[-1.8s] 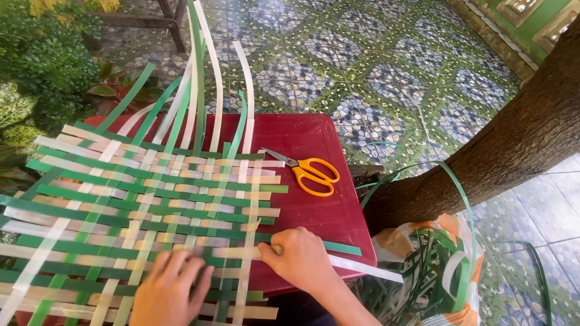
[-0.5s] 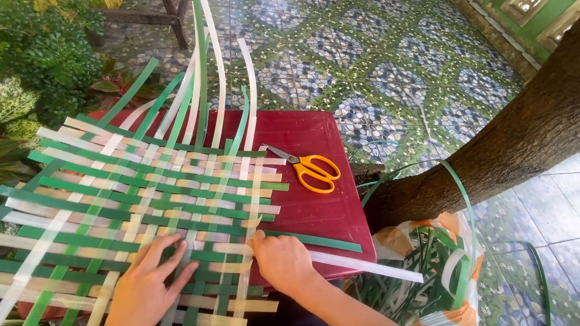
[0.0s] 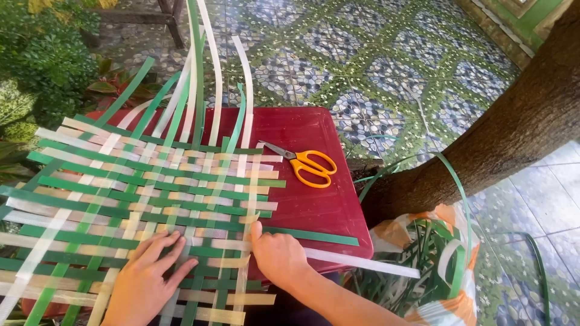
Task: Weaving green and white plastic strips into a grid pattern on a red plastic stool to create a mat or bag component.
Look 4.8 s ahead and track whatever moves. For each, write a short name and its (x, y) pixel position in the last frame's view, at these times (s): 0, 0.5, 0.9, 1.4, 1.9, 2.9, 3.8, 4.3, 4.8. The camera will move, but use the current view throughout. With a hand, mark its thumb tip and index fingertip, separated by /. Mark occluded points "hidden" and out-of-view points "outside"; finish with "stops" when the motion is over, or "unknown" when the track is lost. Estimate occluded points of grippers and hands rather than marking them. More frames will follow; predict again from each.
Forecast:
white plastic strip: (313, 254) (344, 247) (326, 244) (332, 252) (271, 259) (273, 240) (272, 236) (282, 247) (257, 252)
left hand: (193, 265)/(183, 243) (192, 266)/(185, 245) (193, 265)/(184, 244) (235, 264)/(230, 247) (219, 263)/(238, 243) (220, 261)/(241, 238) (226, 253)/(212, 259) (229, 249)/(227, 254) (240, 260)/(227, 255)
right hand: (265, 245)/(257, 225) (278, 245)/(291, 245) (326, 243)/(332, 252) (305, 268)/(312, 277) (247, 266)/(247, 281) (246, 246)/(247, 244) (254, 241)/(263, 243) (270, 252)/(270, 262) (248, 264)/(252, 271)

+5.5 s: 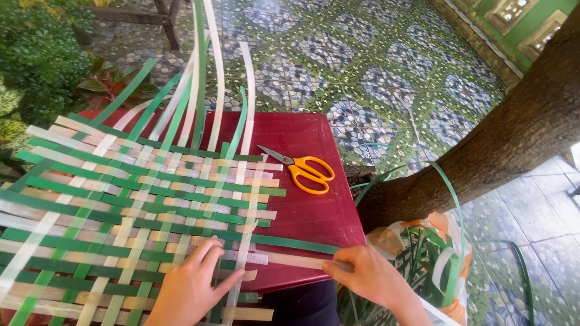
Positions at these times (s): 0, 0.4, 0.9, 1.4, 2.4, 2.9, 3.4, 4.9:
white plastic strip: (322, 264) (322, 260) (313, 269) (326, 269) (304, 278) (296, 282) (296, 282) (277, 275)
green and white woven mat: (138, 215) (137, 215) (134, 217) (135, 222) (142, 223) stops
left hand: (242, 273)/(221, 261) (242, 273)/(221, 259) (224, 268)/(205, 227) (210, 253)/(188, 251) (179, 267)/(172, 256) (178, 268)/(174, 254) (178, 254)/(171, 256) (168, 256)/(155, 250)
right hand: (323, 264)/(338, 282) (322, 259)/(345, 276) (275, 261)/(294, 272) (277, 258)/(294, 269) (265, 265)/(282, 276) (255, 271)/(267, 274) (260, 272)/(276, 272) (278, 274)/(291, 276)

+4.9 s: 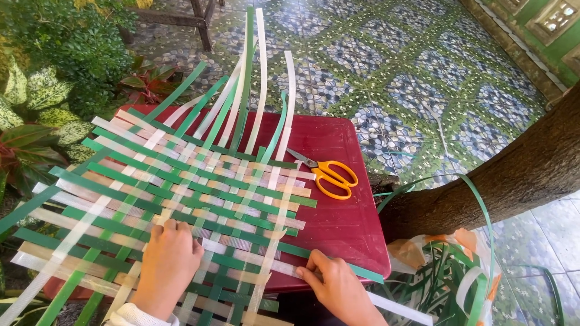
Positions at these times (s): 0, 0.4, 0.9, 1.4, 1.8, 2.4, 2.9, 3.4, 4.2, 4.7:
white plastic strip: (297, 273) (296, 273) (297, 273) (295, 272) (304, 276) (304, 277) (309, 277) (311, 279) (323, 279) (321, 278)
left hand: (195, 244)/(184, 238) (198, 246)/(185, 234) (187, 246)/(184, 240) (205, 245)/(186, 235) (204, 245)/(185, 235) (200, 246)/(186, 232) (182, 250)/(185, 242) (182, 252)/(182, 241) (189, 268)/(186, 242) (196, 244)/(174, 245)
right hand: (298, 272)/(311, 275) (297, 272)/(310, 275) (297, 272)/(309, 275) (290, 270)/(301, 272) (287, 270)/(291, 263) (270, 284)/(264, 261) (258, 249)/(248, 245) (196, 245)/(205, 247) (201, 239)/(216, 247) (199, 241)/(213, 246)

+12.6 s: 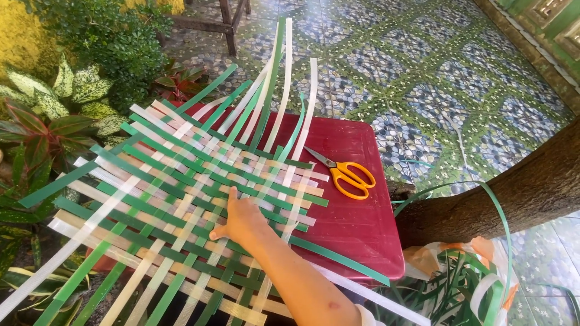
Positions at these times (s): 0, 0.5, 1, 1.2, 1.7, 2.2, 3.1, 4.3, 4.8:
white plastic strip: (322, 273) (325, 266) (323, 256) (316, 256) (317, 257) (317, 257) (328, 250) stops
orange-handled scissors: (338, 170) (338, 170) (338, 170) (338, 170) (338, 170) (338, 170) (338, 170) (283, 198) (255, 222)
green and white woven mat: (192, 203) (192, 203) (191, 195) (190, 197) (190, 197) (192, 196) (198, 188) (209, 190) (209, 190)
right hand: (209, 238)/(234, 185) (209, 237)/(233, 187) (214, 222)/(223, 226) (215, 221)/(226, 228) (215, 226)/(230, 233) (217, 224)/(231, 234) (297, 124)/(293, 125) (294, 221)/(285, 222) (254, 242)/(272, 243)

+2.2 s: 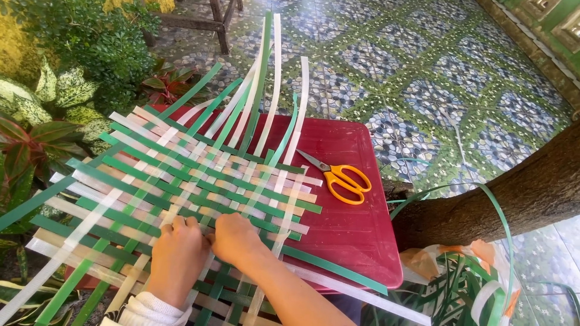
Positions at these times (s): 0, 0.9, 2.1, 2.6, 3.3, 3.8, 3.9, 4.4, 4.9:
white plastic strip: (313, 276) (324, 272) stops
orange-handled scissors: (333, 175) (333, 175) (274, 214) (245, 240) (254, 249) (254, 243) (256, 242) (256, 237) (256, 237)
green and white woven mat: (179, 210) (184, 203) (194, 207) stops
left hand: (204, 235)/(191, 240) (202, 242)/(191, 236) (201, 262)/(197, 228) (169, 278)/(170, 269) (187, 278)/(170, 279) (184, 274)/(170, 277) (185, 275)/(170, 278) (187, 277)/(185, 231) (207, 276)/(189, 228)
right hand: (207, 237)/(223, 247) (290, 130)/(285, 130) (286, 241)/(278, 237) (244, 262)/(265, 260) (241, 263)/(283, 281) (236, 252)/(287, 272) (240, 253)/(285, 272) (240, 240)/(288, 260) (242, 245)/(283, 257)

